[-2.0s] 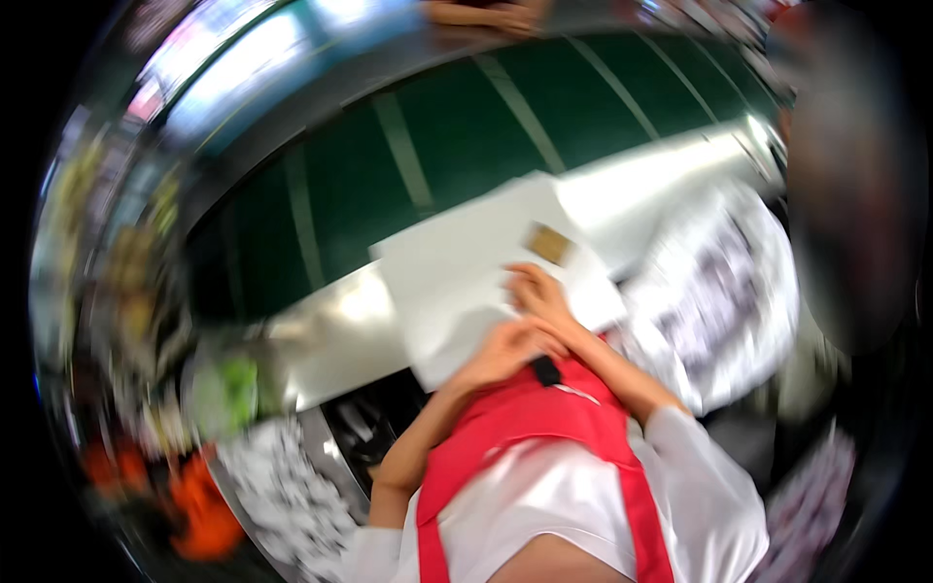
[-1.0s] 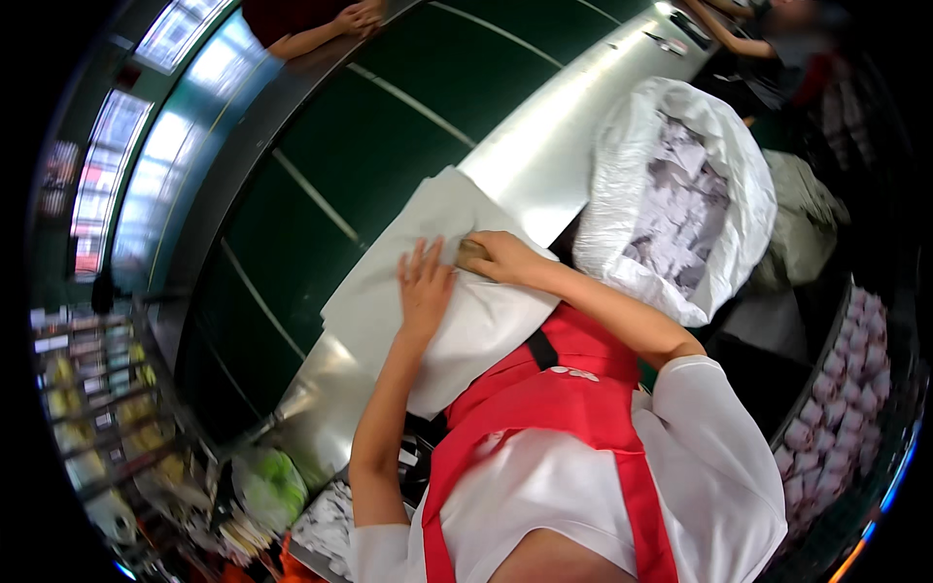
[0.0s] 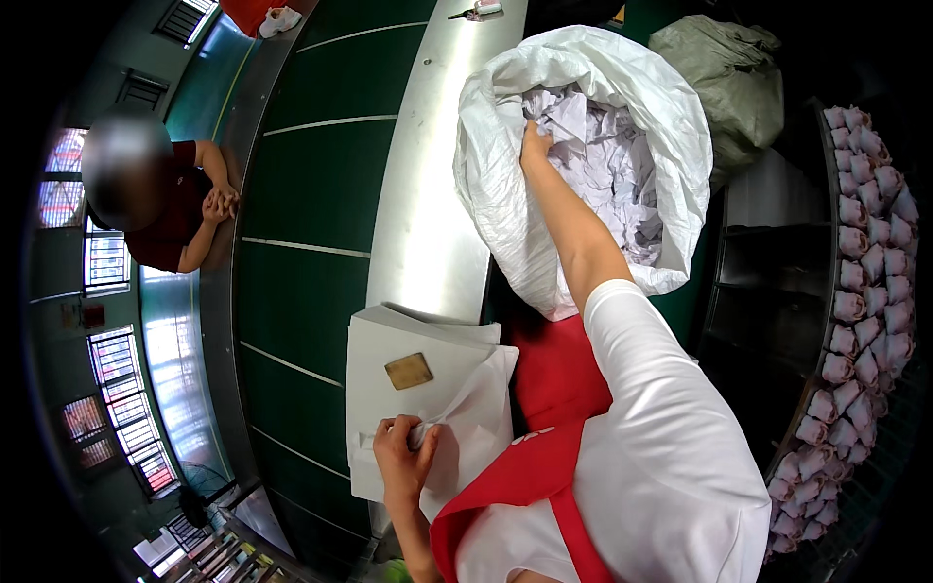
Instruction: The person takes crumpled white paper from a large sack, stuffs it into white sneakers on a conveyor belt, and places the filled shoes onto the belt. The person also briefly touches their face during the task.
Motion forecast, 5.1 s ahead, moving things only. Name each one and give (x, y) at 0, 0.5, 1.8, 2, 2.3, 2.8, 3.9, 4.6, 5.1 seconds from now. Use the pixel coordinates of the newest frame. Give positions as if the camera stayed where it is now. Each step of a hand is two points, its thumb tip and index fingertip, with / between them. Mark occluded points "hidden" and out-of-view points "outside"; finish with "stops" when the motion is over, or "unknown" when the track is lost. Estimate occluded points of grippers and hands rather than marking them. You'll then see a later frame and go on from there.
white wrapping paper sheet: (452, 430) (448, 426) (436, 453) (436, 459) (438, 467) (459, 472) (405, 525) (392, 453) (434, 469)
crumpled white paper: hidden (565, 136) (422, 377) (399, 392) (399, 405) (388, 404) (377, 375) (372, 394) (421, 423)
left hand: (439, 428)/(418, 425) (433, 424)/(414, 422) (412, 394)/(386, 374) (371, 422)/(376, 412) (370, 441)/(386, 447) (402, 431)/(376, 415) (398, 510)/(399, 510) (350, 416)/(361, 419) (449, 468)/(423, 463)
right hand: (518, 123)/(538, 135) (568, 143)/(575, 141) (410, 379)/(397, 350) (421, 376)/(411, 363) (419, 355)/(393, 334) (384, 377)/(366, 368) (413, 343)/(411, 328) (493, 213)/(485, 212) (557, 169)/(574, 162)

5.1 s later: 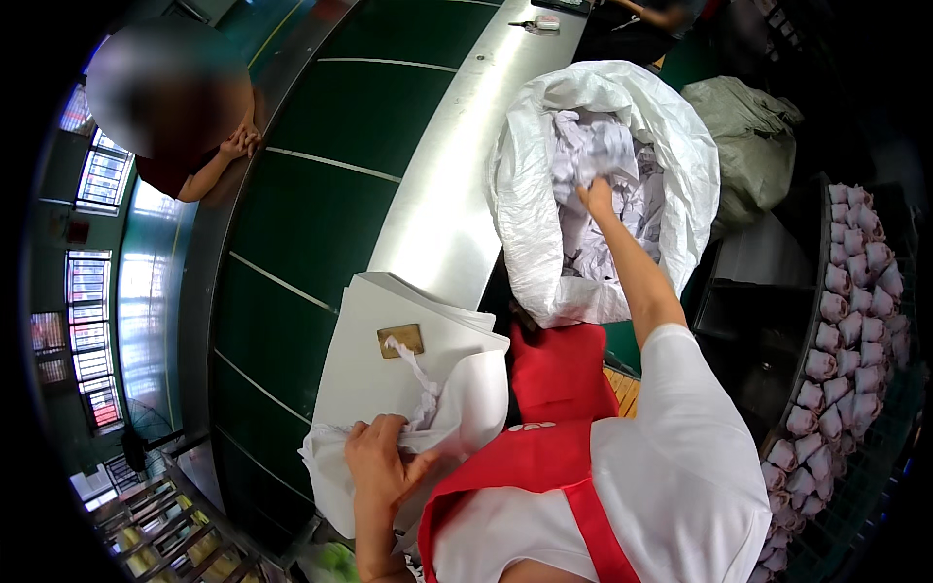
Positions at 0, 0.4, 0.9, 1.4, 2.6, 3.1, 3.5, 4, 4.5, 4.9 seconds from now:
white wrapping paper sheet: (423, 437) (420, 425) (428, 439) (434, 434) (423, 441) (415, 514) (355, 557) outside (409, 575) (362, 517)
crumpled white paper: (413, 391) (380, 391) (420, 383) (425, 377) (420, 384) (317, 481) (310, 531) (299, 573) hidden hidden
crumpled white paper: hidden (612, 214) (616, 212) (602, 184) (642, 185) (331, 419) (302, 474) (252, 537) hidden hidden
left hand: (433, 442)/(406, 433) (402, 442)/(386, 421) (424, 432)/(414, 411) (429, 428)/(419, 406) (433, 424)/(413, 411) (438, 479)/(403, 471) (355, 476)/(298, 484) (299, 521)/(263, 537) (389, 534)/(307, 491) (401, 470)/(315, 479)
right hand: (572, 188)/(589, 185) (635, 230)/(645, 228) (647, 211)/(640, 205) (611, 208)/(615, 169) (648, 146)/(652, 154) (394, 429)/(382, 417) (301, 468)/(254, 393) (419, 459)/(374, 440) (396, 509)/(333, 460) (368, 446)/(326, 419)

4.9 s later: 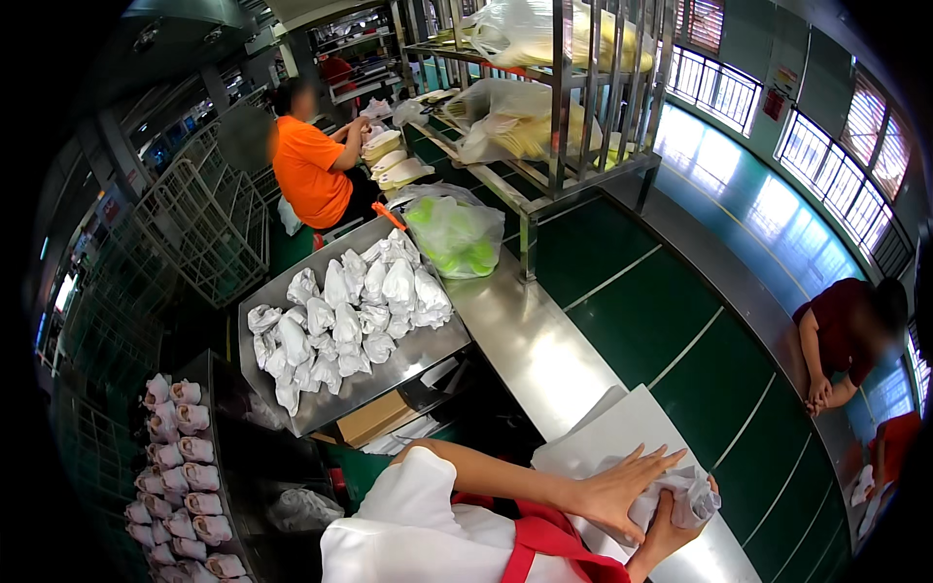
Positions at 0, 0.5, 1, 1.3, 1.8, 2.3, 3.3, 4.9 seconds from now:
white wrapping paper sheet: (668, 503) (665, 507) (618, 511) (655, 506) (644, 471) (636, 453) (289, 293) hidden
white wrapping paper sheet: hidden hidden hidden hidden hidden hidden (615, 470) (616, 500)
left hand: (649, 524)/(687, 451) (622, 521)/(663, 466) (668, 451)/(667, 487) (667, 467)/(660, 480) (666, 463)/(664, 431) (669, 421)/(662, 434) (301, 303)/(286, 300) (641, 502)/(648, 500)
right hand: (667, 498)/(703, 480) (690, 500)/(712, 492) (596, 522)/(615, 513) (654, 510)/(677, 494) (613, 490)/(677, 463) (610, 476)/(651, 449) (655, 474)/(680, 462) (684, 523)/(700, 523)

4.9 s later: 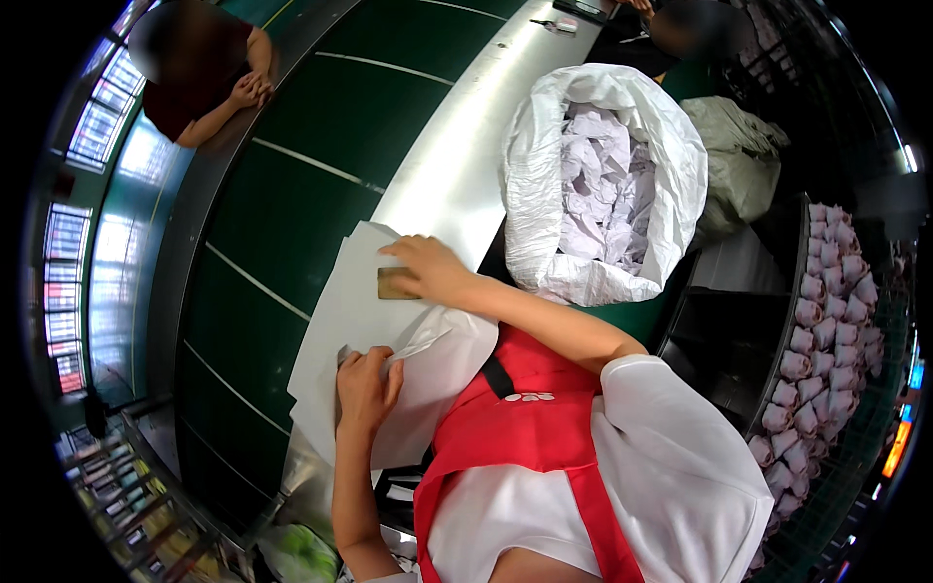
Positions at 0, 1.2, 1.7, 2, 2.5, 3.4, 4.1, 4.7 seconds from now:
white wrapping paper sheet: (408, 372) (433, 356) (463, 368) (460, 355) (468, 371) (391, 375) (369, 320) (416, 389)
crumpled white paper scrap: hidden (604, 184) (481, 315) (454, 321) (481, 326) hidden hidden hidden
left hand: (393, 361)/(387, 356) (450, 355)/(453, 347) (463, 358)/(452, 334) (457, 357)/(447, 338) (488, 377)/(476, 360) (362, 395)/(327, 405) (384, 398)/(307, 415) (316, 427)/(350, 379)
right hand: (403, 264)/(397, 239) (620, 174)/(621, 174) (525, 259)/(513, 262) (581, 216)/(591, 204) (629, 188)/(638, 183) (329, 384)/(292, 333) (358, 363)/(333, 323) (422, 451)/(410, 450)

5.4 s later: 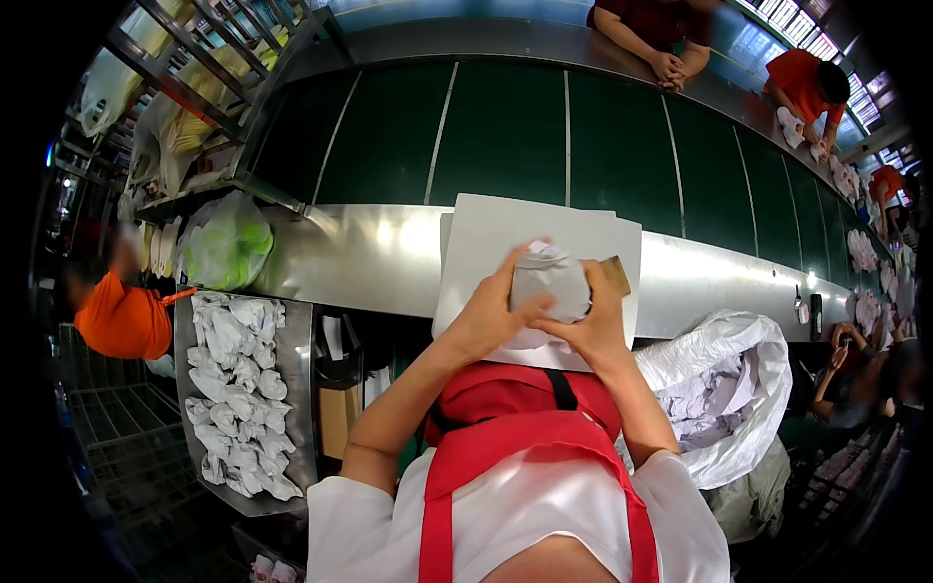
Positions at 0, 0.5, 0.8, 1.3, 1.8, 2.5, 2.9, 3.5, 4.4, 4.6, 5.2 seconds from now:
white wrapping paper sheet: (550, 287) (539, 271) (512, 274) (429, 242) (215, 306) hidden hidden hidden hidden hidden hidden
white wrapping paper sheet: (503, 255) (503, 255) (503, 255) (503, 255) (503, 255) (503, 255) (519, 278) (516, 301) (518, 317) (526, 326) (524, 323)
crumpled white paper: hidden hidden hidden hidden hidden hidden hidden hidden (713, 381) (628, 280) (577, 260)
left hand: (537, 289)/(536, 253) (557, 259)/(523, 238) (502, 223)/(518, 226) (453, 257)/(401, 232) (227, 302)/(207, 310) (351, 240)/(352, 218) (563, 277)/(584, 269) (550, 274)/(549, 275) (567, 277)/(581, 272) (589, 322)/(607, 288) (576, 291)/(562, 269)
right hand: (534, 315)/(567, 263) (513, 310)/(537, 253) (506, 305)/(516, 263) (441, 288)/(447, 248) (533, 277)/(535, 240) (601, 275)/(618, 263) (602, 280)/(606, 269) (635, 292)/(644, 282) (715, 382)/(713, 382) (644, 303)/(647, 300) (605, 272)/(604, 269)

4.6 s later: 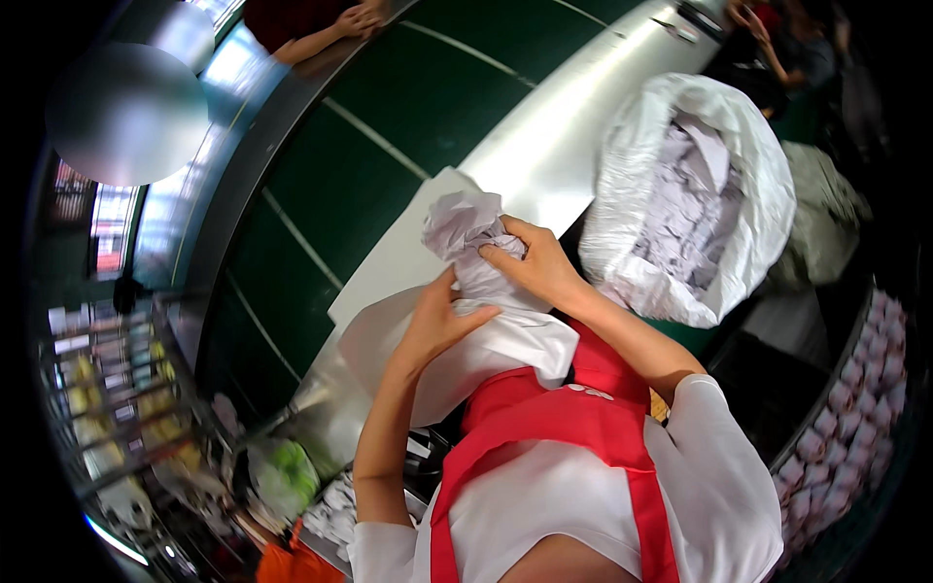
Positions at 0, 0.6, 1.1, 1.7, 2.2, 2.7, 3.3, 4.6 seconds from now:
white wrapping paper sheet: (452, 350) (435, 358) (440, 369) (410, 371) (422, 321) (412, 316) (419, 323) (370, 368)
crumpled white paper: (469, 238) (421, 272) (431, 266) (403, 253) (466, 333) (482, 329) (477, 336) hidden
crumpled white paper: hidden hidden hidden hidden hidden (671, 206) (687, 207) (300, 362)
left hand: (482, 301)/(467, 259) (444, 295)/(425, 286) (404, 300)/(416, 306) (387, 336)/(391, 320) (420, 248)/(417, 234) (404, 276)/(397, 276) (416, 271)/(406, 271) (338, 334)/(317, 333)
right hand: (496, 243)/(505, 228) (448, 253)/(446, 251) (459, 253)/(458, 251) (444, 271)/(428, 241) (508, 325)/(500, 320) (654, 214)/(665, 219) (706, 218)/(706, 213) (421, 407)/(366, 315)

